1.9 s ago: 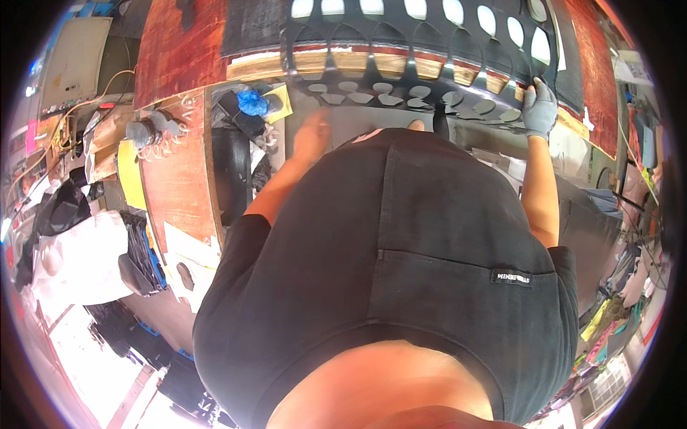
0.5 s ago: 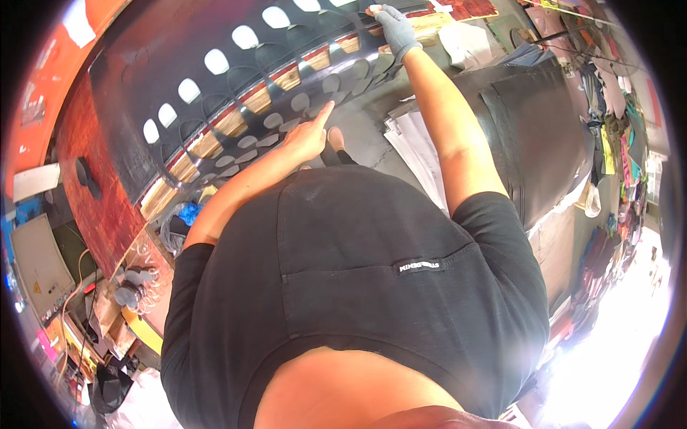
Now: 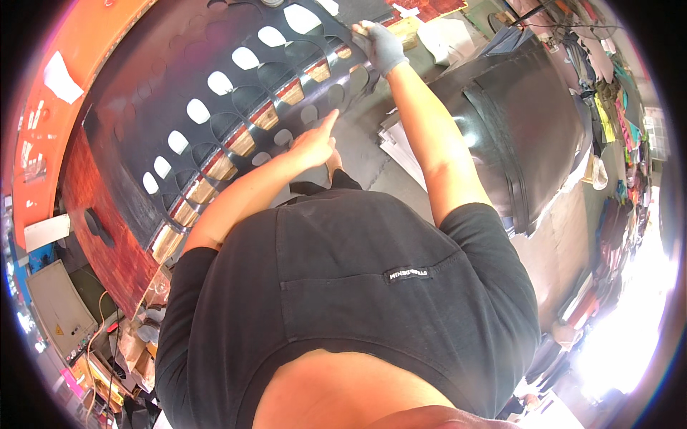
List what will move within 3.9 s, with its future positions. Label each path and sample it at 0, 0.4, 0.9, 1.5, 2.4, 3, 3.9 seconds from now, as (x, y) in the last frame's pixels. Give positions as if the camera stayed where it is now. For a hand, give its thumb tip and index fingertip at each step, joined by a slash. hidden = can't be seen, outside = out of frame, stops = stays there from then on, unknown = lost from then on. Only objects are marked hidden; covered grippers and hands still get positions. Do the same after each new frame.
large black sheet with sole-shaped cutouts: (215, 70) (198, 57) (191, 61) (207, 58) (205, 74) (202, 68) (225, 56)
left hand: (330, 142)/(331, 113) (254, 120)/(248, 99) (235, 106)/(217, 89) (242, 122)/(225, 101) (250, 123)/(232, 102) (235, 113)/(226, 96) (255, 13)/(265, 7)
right hand: (362, 25)/(357, 23) (345, 18)/(344, 18) (265, 12)/outside outside (352, 33)/(349, 32) outside outside

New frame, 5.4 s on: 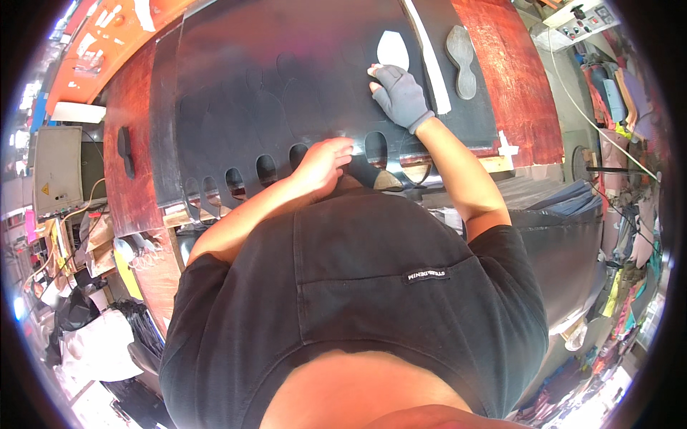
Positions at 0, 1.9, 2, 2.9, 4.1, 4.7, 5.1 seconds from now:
large black sheet with sole-shaped cutouts: (295, 91) (282, 96) (281, 99) (274, 105) (254, 112) (252, 115) (255, 101)
stack of black cut sole pieces: hidden (341, 98) (341, 85) (354, 90) (300, 111) (261, 118) (269, 128)
left hand: (347, 139)/(350, 140) (365, 132)/(378, 134) (366, 133)/(377, 135) (368, 162)/(371, 148) (323, 169)/(329, 139) (277, 175)/(286, 174) (279, 174)/(277, 172)
right hand: (372, 88)/(372, 73) (343, 94)/(344, 87) (349, 70)/(357, 64) (364, 90)/(364, 80) (321, 133)/(306, 112) (272, 113)/(263, 97) (301, 152)/(269, 132)

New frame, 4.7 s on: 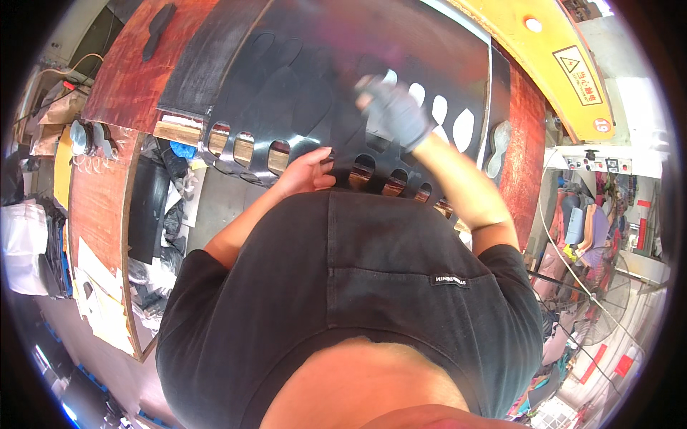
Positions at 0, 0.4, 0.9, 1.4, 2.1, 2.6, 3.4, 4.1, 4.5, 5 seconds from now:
large black sheet with sole-shaped cutouts: (349, 86) (357, 77) (353, 75) (367, 71) (391, 87) (358, 78) (374, 90) (348, 60) (341, 56) (341, 76)
stack of black cut sole pieces: (354, 94) (347, 106) (375, 57) (318, 83) (307, 74) (308, 10) (309, 4) outside (289, 10) (256, 30)
left hand: (327, 151)/(332, 155) (325, 150)/(327, 148) (331, 150)/(341, 144) (270, 143)/(280, 148) (274, 127)/(289, 128) (235, 126)/(244, 133) (219, 137)/(235, 129) (225, 97)/(229, 94) (215, 95)/(227, 97) (217, 85)/(230, 95)
right hand: (367, 98)/(370, 79) (358, 144)/(348, 110) (386, 53)/(394, 54) (327, 82)/(327, 65) (301, 99)/(306, 84) (312, 13)/outside (311, 3)/(318, 4) outside outside (269, 22)/(273, 8)

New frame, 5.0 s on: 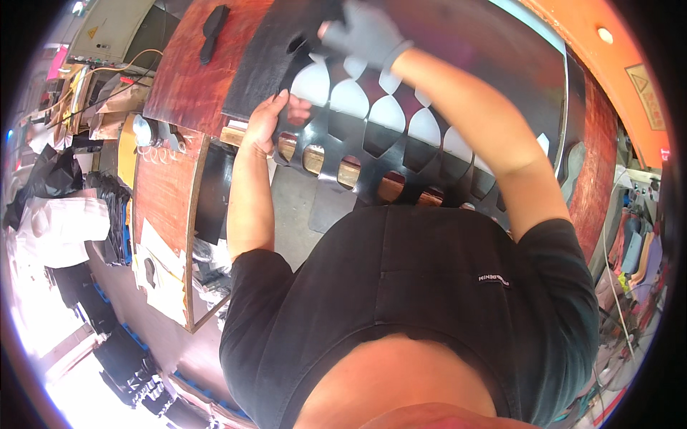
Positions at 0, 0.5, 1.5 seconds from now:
large black sheet with sole-shaped cutouts: (413, 91) (475, 98) (475, 98)
stack of black cut sole pieces: (317, 38) (390, 22) (413, 79)
left hand: (284, 93)/(298, 102) (304, 20)/(361, 36) (377, 37)/(388, 43)
right hand: (330, 30)/(332, 13) (396, 37)/(384, 7) (441, 104)/(450, 71)

